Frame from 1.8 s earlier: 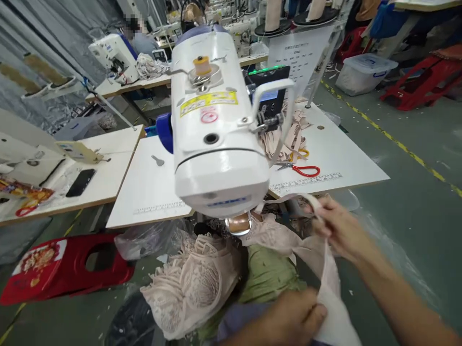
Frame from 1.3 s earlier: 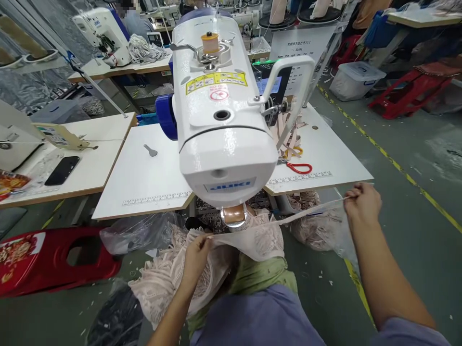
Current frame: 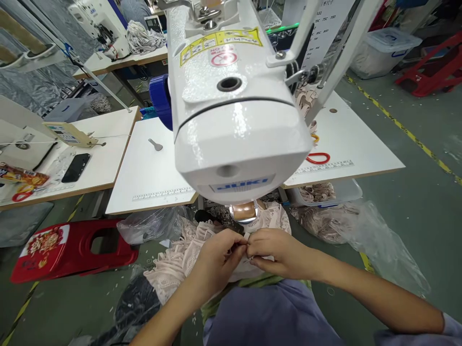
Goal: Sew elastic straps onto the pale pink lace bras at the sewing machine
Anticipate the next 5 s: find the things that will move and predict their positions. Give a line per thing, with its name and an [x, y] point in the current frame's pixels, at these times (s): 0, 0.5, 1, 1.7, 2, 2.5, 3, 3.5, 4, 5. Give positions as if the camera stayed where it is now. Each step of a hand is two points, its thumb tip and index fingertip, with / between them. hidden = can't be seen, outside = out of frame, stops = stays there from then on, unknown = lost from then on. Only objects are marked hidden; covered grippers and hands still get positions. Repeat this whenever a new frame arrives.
pale pink lace bra: [258, 246] [261, 252] [252, 253] [260, 246] [259, 245] [259, 246] [254, 235] [247, 233] [264, 231] [262, 230]
left hand: [241, 244]/[246, 250] [241, 244]/[242, 249] [242, 234]/[246, 243] [250, 237]/[257, 237] [253, 233]/[257, 235] [247, 223]/[248, 230] [229, 223]/[240, 214] [223, 218]/[242, 215] [235, 219]/[245, 209] [232, 219]/[240, 215]
right hand: [251, 259]/[249, 266] [249, 252]/[249, 260] [251, 245]/[249, 252] [260, 234]/[259, 245] [260, 235]/[256, 242] [256, 220]/[253, 226] [251, 208]/[256, 217] [254, 210]/[246, 211] [258, 203]/[245, 197] [251, 197]/[240, 186]

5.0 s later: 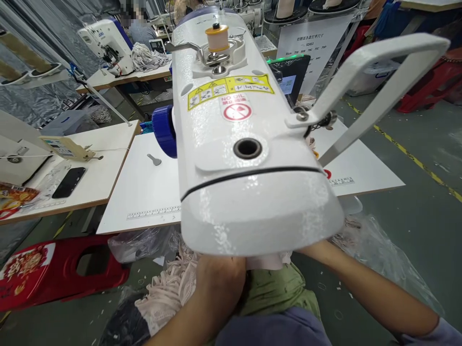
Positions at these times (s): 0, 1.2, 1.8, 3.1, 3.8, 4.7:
pale pink lace bra: [267, 260] [224, 290] [250, 278] [270, 277] [255, 281] [257, 274]
red and yellow scissors: [327, 174] hidden hidden [329, 215] [274, 292] [289, 278]
left hand: [234, 247]/[242, 242] [212, 262]/[213, 274] [233, 260]/[238, 270] [243, 259]/[245, 271] [237, 260]/[238, 276] [227, 257]/[233, 261]
right hand: [254, 221]/[242, 209] [229, 253]/[226, 251] [246, 266]/[242, 258] [327, 219]/[329, 216] [288, 288]/[271, 275] [299, 274]/[285, 261]

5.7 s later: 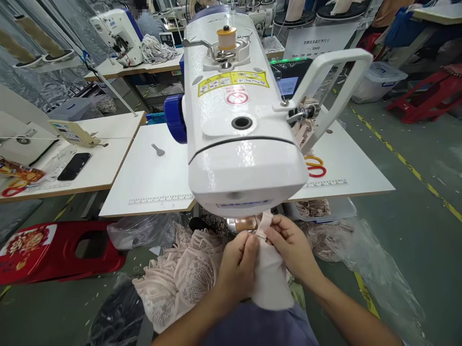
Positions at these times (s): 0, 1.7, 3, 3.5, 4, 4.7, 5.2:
pale pink lace bra: [269, 271] [252, 237] [255, 265] [259, 273] [265, 258] [276, 291] [254, 281]
pale pink elastic strap: hidden hidden hidden hidden hidden [301, 147] [277, 252]
left hand: [252, 235]/[252, 259] [225, 225]/[233, 230] [249, 265]/[245, 248] [248, 266]/[249, 269] [235, 234]/[231, 232] [267, 262]/[257, 272] [248, 254]/[251, 255]

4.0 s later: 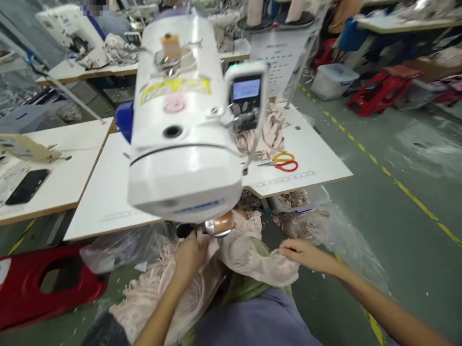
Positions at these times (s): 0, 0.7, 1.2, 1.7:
pale pink lace bra: [249, 254] [259, 283] [236, 279] [247, 275]
pale pink elastic strap: hidden [273, 144] [255, 247] [239, 244]
left hand: [218, 235]/[216, 234] [249, 257]/[241, 269] [229, 253]/[233, 254] [233, 256]/[234, 263]

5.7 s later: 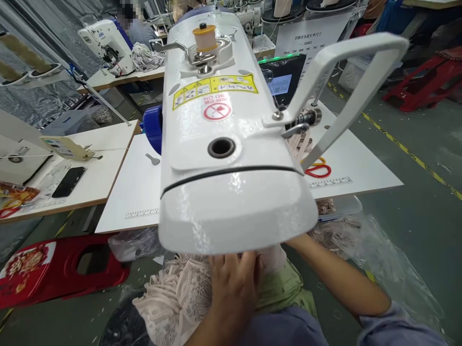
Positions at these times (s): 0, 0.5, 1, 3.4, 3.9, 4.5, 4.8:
pale pink lace bra: [269, 258] [272, 267] [271, 262] [259, 262] [257, 281] [251, 265] [246, 261]
pale pink elastic strap: hidden hidden hidden [186, 255] [240, 267] [251, 253] [242, 256]
left hand: [254, 253]/[255, 233] [253, 251]/[256, 229] [235, 250]/[228, 232] [124, 229]/[132, 237] [240, 268]/[238, 281] [252, 273]/[258, 263] [245, 259]/[246, 252]

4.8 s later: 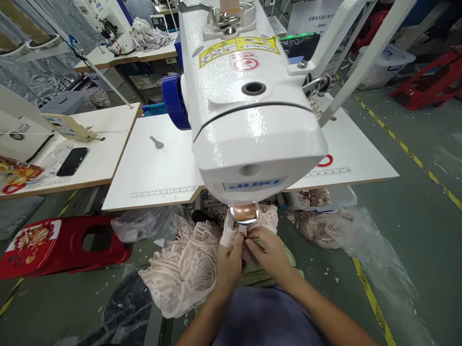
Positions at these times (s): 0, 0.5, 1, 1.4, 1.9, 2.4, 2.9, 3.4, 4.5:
pale pink lace bra: [247, 235] [243, 238] [241, 242] [242, 237] [246, 236] [245, 235] [247, 235] [248, 235] [224, 222]
pale pink elastic strap: [243, 232] [266, 232] [250, 231] [253, 239] [256, 236] [260, 237] [269, 238] [267, 235] [253, 209]
left hand: [247, 233]/[247, 229] [248, 239]/[250, 250] [247, 233]/[247, 224] [251, 242]/[255, 237] [254, 242]/[255, 240] [252, 239]/[255, 239] [257, 242]/[259, 240] [260, 238]/[256, 248] [238, 261]/[229, 221]
right hand: [251, 237]/[250, 237] [264, 232]/[264, 235] [250, 234]/[245, 237] [255, 240]/[255, 245] [259, 243]/[258, 246] [259, 240]/[257, 242] [266, 240]/[269, 238] [261, 240]/[262, 243] [258, 213]/[269, 216]

